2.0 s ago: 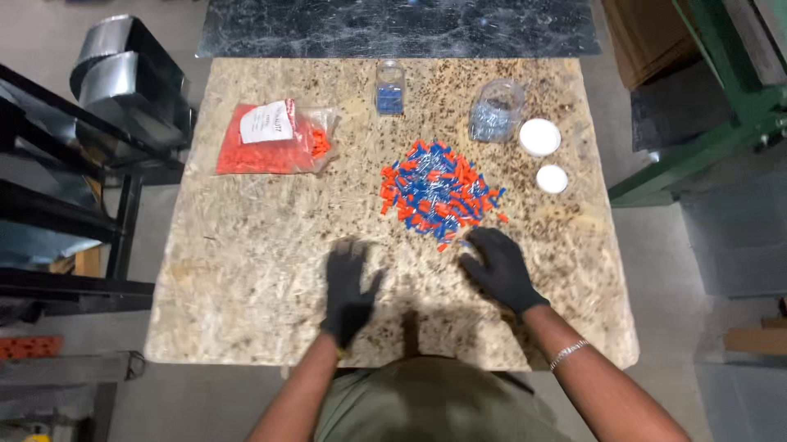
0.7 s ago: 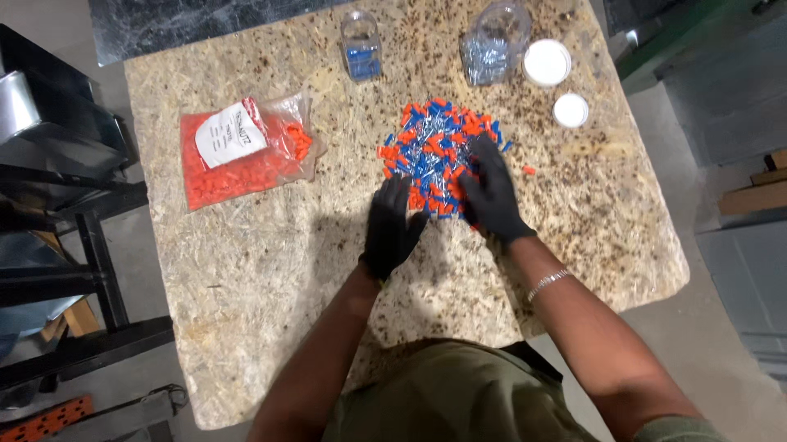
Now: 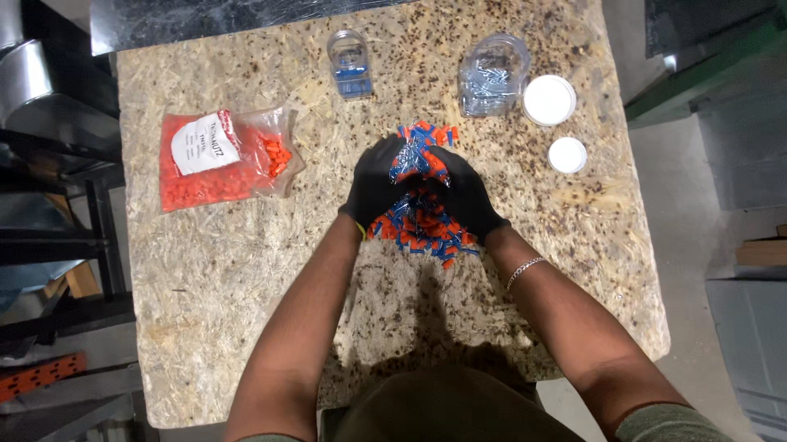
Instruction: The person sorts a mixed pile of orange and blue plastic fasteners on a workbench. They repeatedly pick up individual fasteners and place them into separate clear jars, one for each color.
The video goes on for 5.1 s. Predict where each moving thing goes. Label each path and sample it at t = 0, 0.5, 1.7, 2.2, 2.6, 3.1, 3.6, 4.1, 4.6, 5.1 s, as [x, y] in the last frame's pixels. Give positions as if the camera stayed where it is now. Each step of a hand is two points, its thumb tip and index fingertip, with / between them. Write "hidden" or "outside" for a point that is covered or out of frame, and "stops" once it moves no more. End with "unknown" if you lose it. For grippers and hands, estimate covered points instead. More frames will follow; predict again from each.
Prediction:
pile of orange and blue fasteners and screws: [421, 190] [409, 208] [396, 205] [396, 215] [394, 208] [396, 208] [391, 216] stops
left hand: [428, 173]/[407, 136] [382, 222]/[363, 187] [383, 289]/[350, 259] [394, 303]/[376, 265] [407, 288]/[407, 255] [401, 253]/[394, 215] [323, 289]/[320, 265] [300, 299]/[288, 283] stops
right hand: [421, 176]/[430, 147] [419, 159]/[420, 133] [433, 218]/[456, 193] [431, 231]/[436, 205] [421, 251]/[417, 220] [404, 244]/[399, 217] [473, 227]/[471, 215] [386, 197]/[387, 193] [329, 180]/[332, 179] [353, 158]/[342, 159]

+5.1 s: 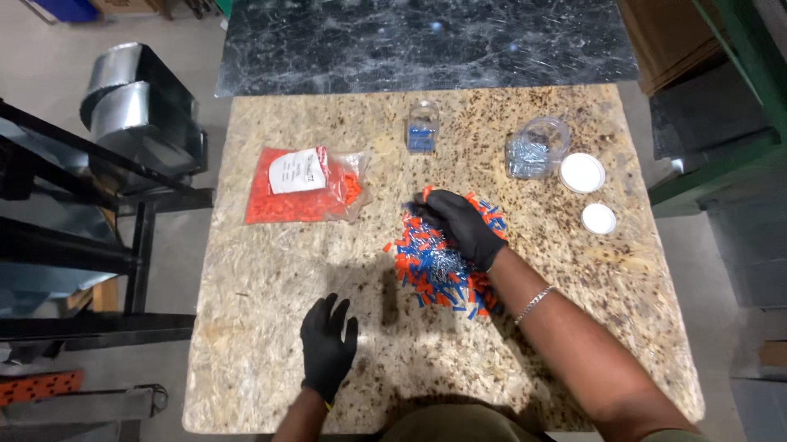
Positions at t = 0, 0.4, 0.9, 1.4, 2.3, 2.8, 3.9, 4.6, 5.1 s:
plastic bag of orange fasteners: [304, 184] [304, 184] [304, 184] [307, 201] [298, 203] stops
left hand: [352, 316]/[348, 301] [350, 317]/[344, 299] [368, 239]/[354, 220] [333, 253]/[334, 254] [305, 242]/[292, 218] [336, 305]/[314, 288] [367, 303]/[352, 280] stops
right hand: [429, 194]/[417, 196] [361, 177]/[366, 179] [496, 228]/[496, 224] [538, 271]/[534, 266] [516, 286]/[516, 276] [486, 270]/[488, 263] [465, 245]/[460, 241] [529, 183]/[518, 187] [550, 201]/[538, 223]

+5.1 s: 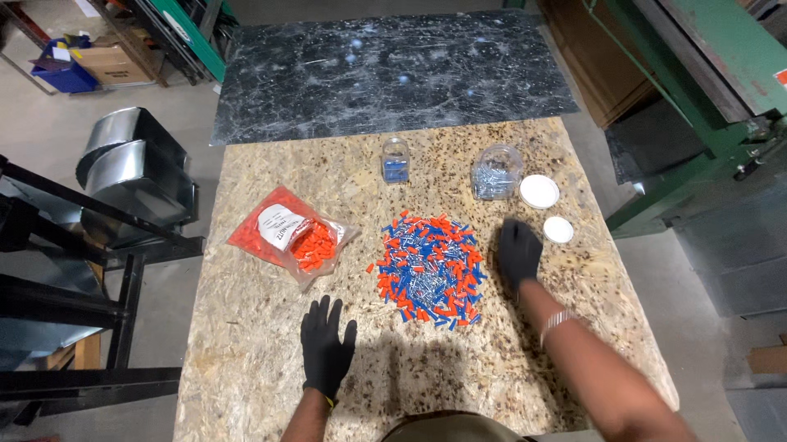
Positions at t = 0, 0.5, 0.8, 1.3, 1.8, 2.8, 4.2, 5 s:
right hand: [511, 215]/[503, 237] [458, 264]/[462, 267] [440, 249]/[440, 243] [436, 247]/[437, 243] [447, 228]/[445, 228] [415, 141]/[418, 158] [431, 258]/[438, 260] [485, 212]/[484, 221]

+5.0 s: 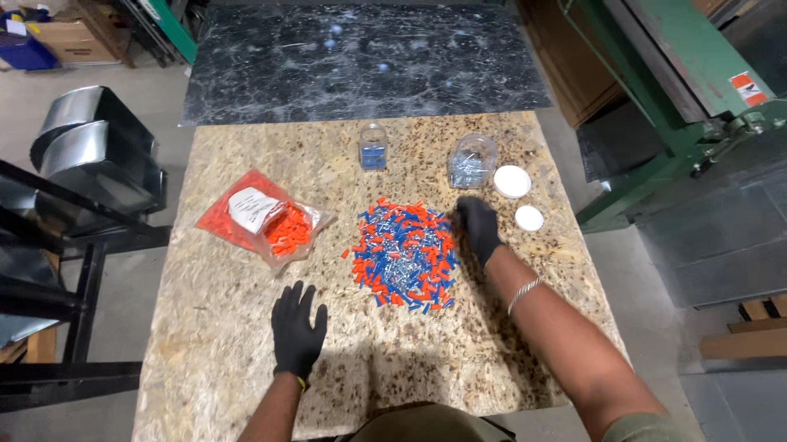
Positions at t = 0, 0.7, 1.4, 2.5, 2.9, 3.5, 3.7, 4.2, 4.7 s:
right hand: [458, 201]/[457, 209] [452, 182]/[448, 173] [399, 230]/[400, 228] [497, 138]/[494, 145] [437, 216]/[436, 215] [398, 265]/[399, 262] [400, 266]/[404, 265] [423, 236]/[419, 235] [460, 202]/[457, 211]

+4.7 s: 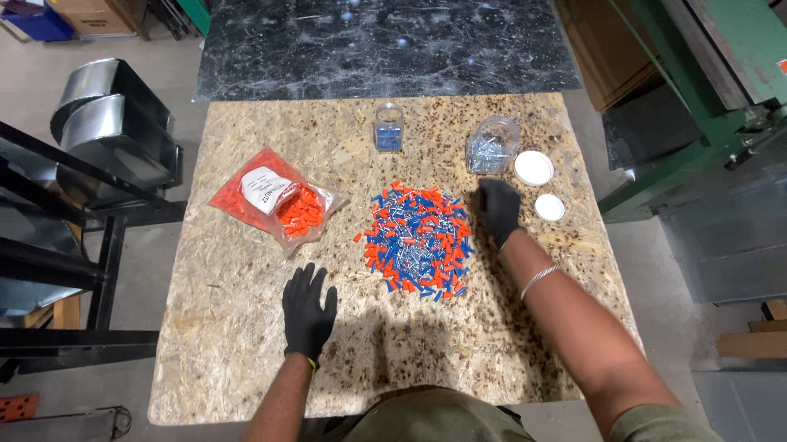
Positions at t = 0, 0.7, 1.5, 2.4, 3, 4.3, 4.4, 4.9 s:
right hand: [479, 187]/[476, 197] [473, 199]/[470, 194] [413, 232]/[416, 229] [475, 172]/[476, 166] [456, 165]/[460, 147] [413, 241]/[411, 241] [421, 235]/[414, 226] [434, 222]/[428, 227]

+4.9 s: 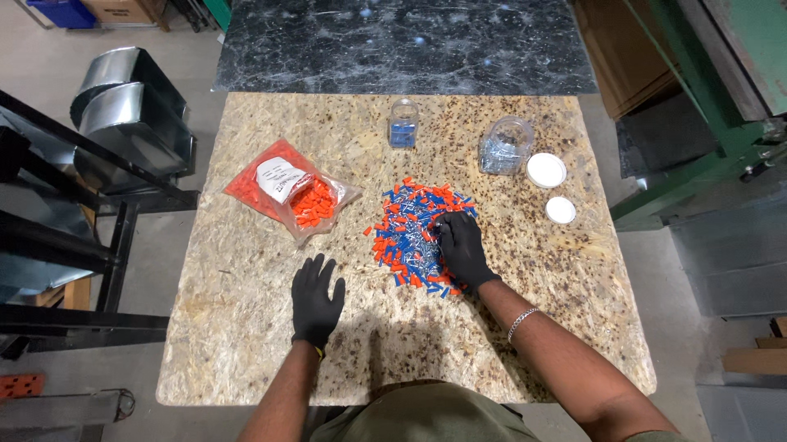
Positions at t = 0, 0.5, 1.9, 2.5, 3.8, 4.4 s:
right hand: [445, 221]/[439, 225] [527, 133]/[530, 124] [420, 241]/[426, 236] [402, 232]/[397, 234] [433, 224]/[435, 216] [443, 214]/[440, 221]

